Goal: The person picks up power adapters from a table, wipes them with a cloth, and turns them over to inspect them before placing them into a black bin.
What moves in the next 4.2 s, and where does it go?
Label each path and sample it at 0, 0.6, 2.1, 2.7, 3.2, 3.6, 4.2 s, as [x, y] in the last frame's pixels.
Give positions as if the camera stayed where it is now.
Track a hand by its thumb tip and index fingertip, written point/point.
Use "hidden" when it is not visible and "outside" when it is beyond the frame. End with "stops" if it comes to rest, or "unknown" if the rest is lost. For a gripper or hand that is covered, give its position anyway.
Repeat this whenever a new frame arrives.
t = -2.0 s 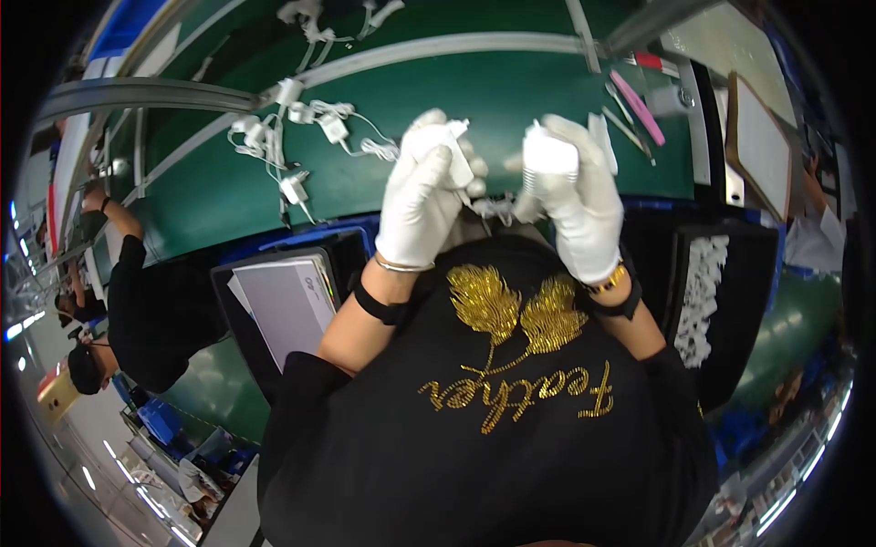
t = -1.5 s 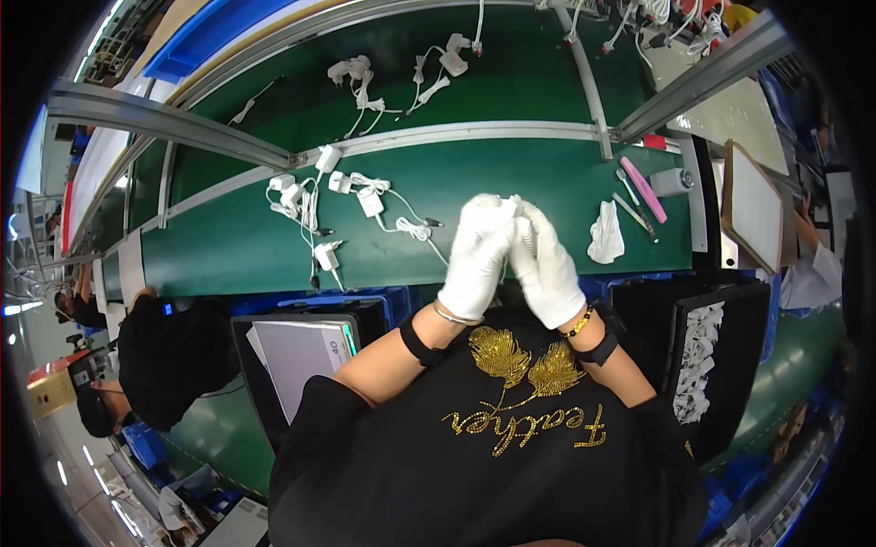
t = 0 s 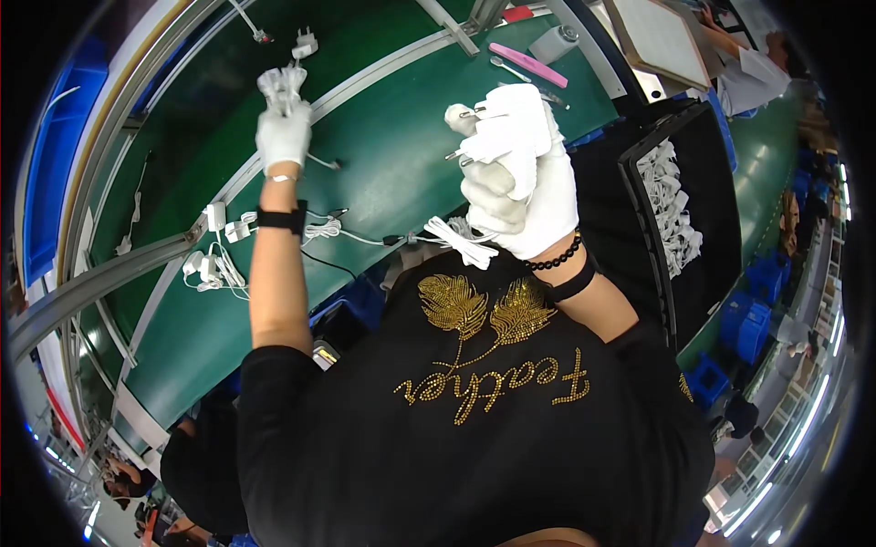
white power adapter: [490, 141] [582, 175] hidden hidden hidden hidden hidden
white power adapter: [520, 116] [611, 150] hidden hidden hidden hidden hidden
white power adapter: [281, 85] [349, 64] [349, 64] [345, 67] [319, 70] [302, 164] [386, 163]
white power adapter: [304, 46] [304, 46] [304, 46] [304, 46] [369, 49] [348, 64] [424, 137]
left hand: [304, 102]/[292, 102] [530, 155]/[481, 86] [517, 201]/[511, 195] [349, 63]/[317, 68] [314, 72]/[309, 67] [321, 170]/[286, 145] [427, 190]/[364, 130]
right hand: [541, 95]/[458, 115] [654, 148]/[562, 123] [642, 116]/[646, 115] [667, 91]/[664, 73] [366, 70]/[390, 30] [367, 84]/[361, 57] [434, 173]/[421, 97]

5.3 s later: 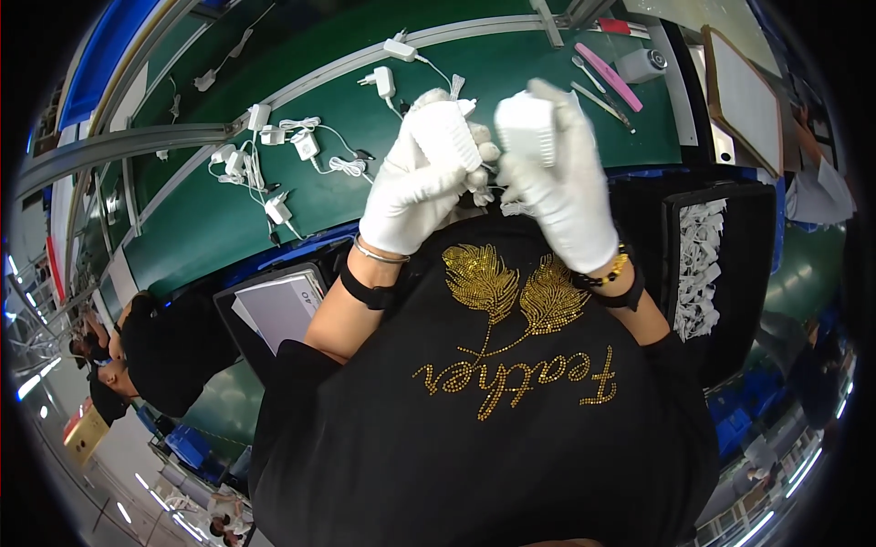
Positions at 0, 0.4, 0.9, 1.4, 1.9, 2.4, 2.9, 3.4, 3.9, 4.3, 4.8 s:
white power adapter: [445, 134] [476, 112] [529, 105] [536, 132] [584, 148] [620, 160] hidden hidden hidden hidden hidden
white power adapter: [526, 130] [507, 117] [564, 79] [570, 115] [603, 126] [641, 142] [727, 229] [752, 265] hidden hidden hidden
white power adapter: [385, 82] [385, 82] [385, 82] [385, 82] [385, 82] [385, 82] [385, 82] [385, 82] [385, 82] [387, 87] [338, 110]
left hand: [449, 166]/[444, 94] [477, 150]/[470, 103] [427, 137]/[413, 114] [534, 85]/[533, 63] [573, 102]/[577, 93] [553, 67]/[585, 83] [634, 229]/[644, 208] [694, 239]/[705, 229] [497, 129]/[477, 103] [398, 103]/[367, 80] [362, 125]/[322, 86]
right hand: [505, 158]/[532, 87] [464, 145]/[504, 71] [607, 70]/[510, 40] [612, 116]/[517, 95] [648, 130]/[558, 103] [676, 144]/[592, 111] [821, 294]/[823, 249] [751, 255]/[751, 256] [739, 209]/[752, 223] [445, 58]/[453, 4] [395, 68]/[395, 37]

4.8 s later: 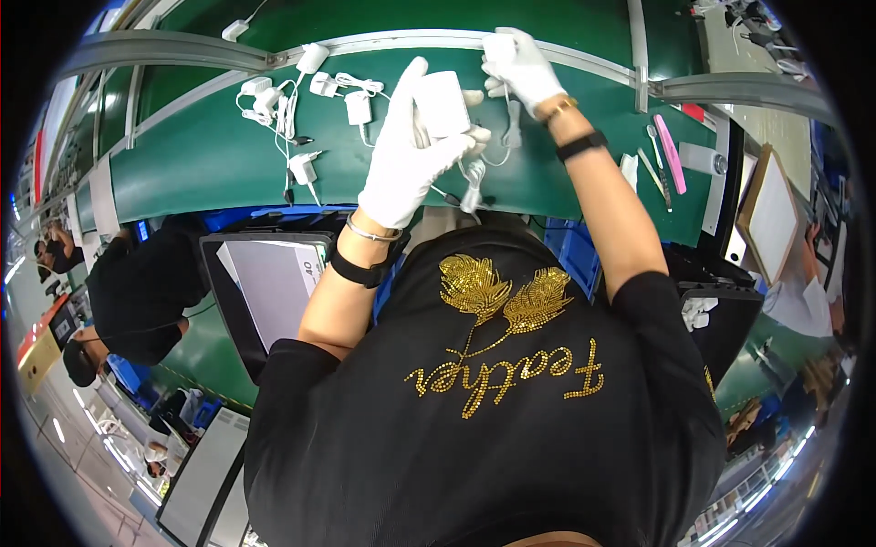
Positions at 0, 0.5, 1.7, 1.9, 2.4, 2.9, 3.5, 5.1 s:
white power adapter: [442, 105] [532, 159] [568, 150] [591, 146] [566, 163] [584, 125] [635, 207] hidden
white power adapter: [498, 52] [616, 182] [583, 163] [627, 137] [592, 148] [615, 112] [666, 210] hidden
white power adapter: [235, 29] [235, 29] [235, 29] [235, 29] outside outside [498, 91] [489, 127]
white power adapter: [251, 23] [251, 23] [251, 23] [251, 23] [251, 23] outside [526, 85] [466, 99]
left hand: [467, 136]/[425, 65] [551, 200]/[534, 117] [543, 124]/[567, 112] [543, 55]/[520, 22] outside [332, 7]/[319, 0] [483, 102]/[496, 80] [646, 291]/[652, 278]
right hand: [485, 67]/[494, 33] [576, 199]/[612, 142] [549, 171]/[600, 122] [625, 152]/[612, 114] [615, 157]/[578, 131] [637, 134]/[584, 104] [675, 230]/[645, 185] [702, 319]/[695, 324]

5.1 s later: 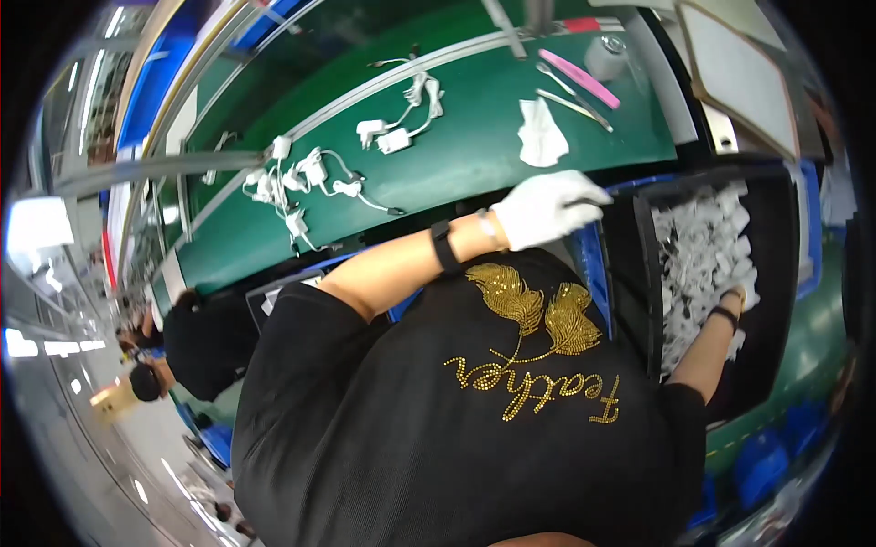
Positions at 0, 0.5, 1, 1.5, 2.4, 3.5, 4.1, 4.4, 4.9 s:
white power adapter: [394, 141] [394, 141] [414, 101] [392, 122] [438, 137] [453, 132] [456, 127] [452, 128] [467, 128]
white power adapter: [371, 130] [371, 130] [360, 122] [356, 113] [359, 150] [363, 145] [384, 133] [391, 128] [394, 121]
left hand: [584, 211]/[590, 195] [371, 134]/[358, 116] [367, 117]/[363, 102] [374, 118]/[363, 104] [400, 177]/[374, 122] [394, 169]/[385, 112] [398, 159]/[405, 107] [403, 149]/[411, 103] [383, 119]/[413, 91]
right hand: [752, 257]/[749, 269] [426, 147]/[408, 116] [417, 105]/[416, 97] [403, 127]/[409, 86] [434, 165]/[450, 99] [440, 156]/[477, 92] [444, 159]/[480, 91] [441, 163]/[477, 93] [453, 157]/[488, 102]

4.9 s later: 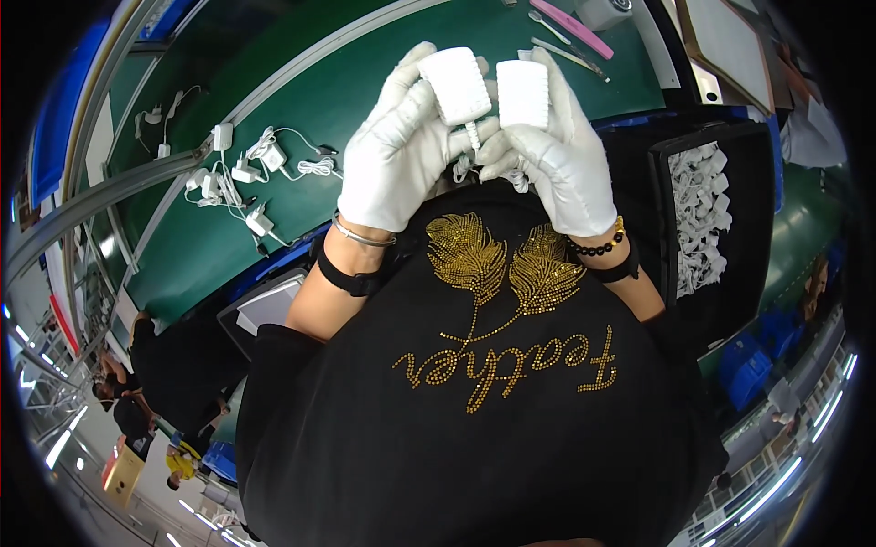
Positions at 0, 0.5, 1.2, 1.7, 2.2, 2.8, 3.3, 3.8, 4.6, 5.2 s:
white power adapter: [523, 94] [512, 90] [455, 121] [417, 132] [420, 116] [413, 69] [433, 69] [457, 69] [463, 82] [467, 91]
white power adapter: [456, 86] [457, 86] [412, 105] [373, 127] [379, 111] [361, 72] [384, 66] [406, 70] [416, 67] [416, 75]
white wiping cloth: [539, 73] [539, 73] [539, 73] [597, 13] outside outside outside [477, 103] [424, 58] [479, 37]
left hand: [423, 82]/[438, 44] [422, 86]/[427, 42] [367, 75]/[445, 72] [335, 109]/[393, 96] [340, 92]/[400, 83] [309, 63]/[381, 34] [331, 55]/[398, 36] [345, 53]/[424, 40] [360, 50]/[444, 36] [361, 56]/[432, 45]
right hand: [513, 130]/[527, 61] [487, 117]/[501, 52] [476, 107]/[490, 63] [575, 28]/[577, 22] [595, 1]/outside [648, 7]/outside outside [444, 122]/[436, 93] [427, 104]/[410, 83] [441, 100]/[431, 80]

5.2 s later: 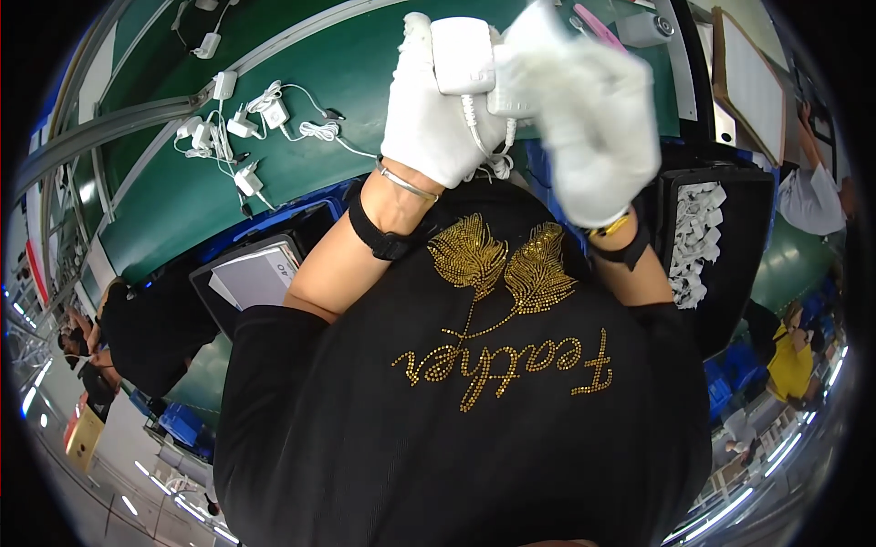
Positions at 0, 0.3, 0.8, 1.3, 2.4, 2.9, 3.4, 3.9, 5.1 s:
white power adapter: [512, 85] [493, 74] [462, 59] [425, 45] [569, 7] [637, 65] [823, 246] hidden hidden
white power adapter: [463, 56] [453, 60] [418, 58] [411, 63] [538, 40] [614, 109] [813, 242] hidden hidden
white power adapter: [207, 45] [207, 45] [207, 45] [207, 45] outside [361, 2] hidden hidden [402, 68]
white power adapter: [181, 5] [181, 5] [181, 5] [181, 5] outside outside hidden hidden [454, 44]
white wiping cloth: [537, 34] [512, 80] [545, 37] stops
left hand: [407, 24]/[488, 30] [394, 25]/[479, 32] [372, 35]/[445, 29] [374, 22]/[404, 4] outside [373, 2]/outside [504, 97]/[518, 74] [718, 266]/[725, 263] [457, 102]/[442, 83]
right hand: [503, 90]/[500, 67] [511, 77]/[508, 59] [492, 66]/[508, 26] [422, 58]/[434, 22] [585, 5]/outside [657, 70]/[578, 12] [815, 272]/[816, 223] [771, 352]/[774, 352] [761, 240]/[770, 235]

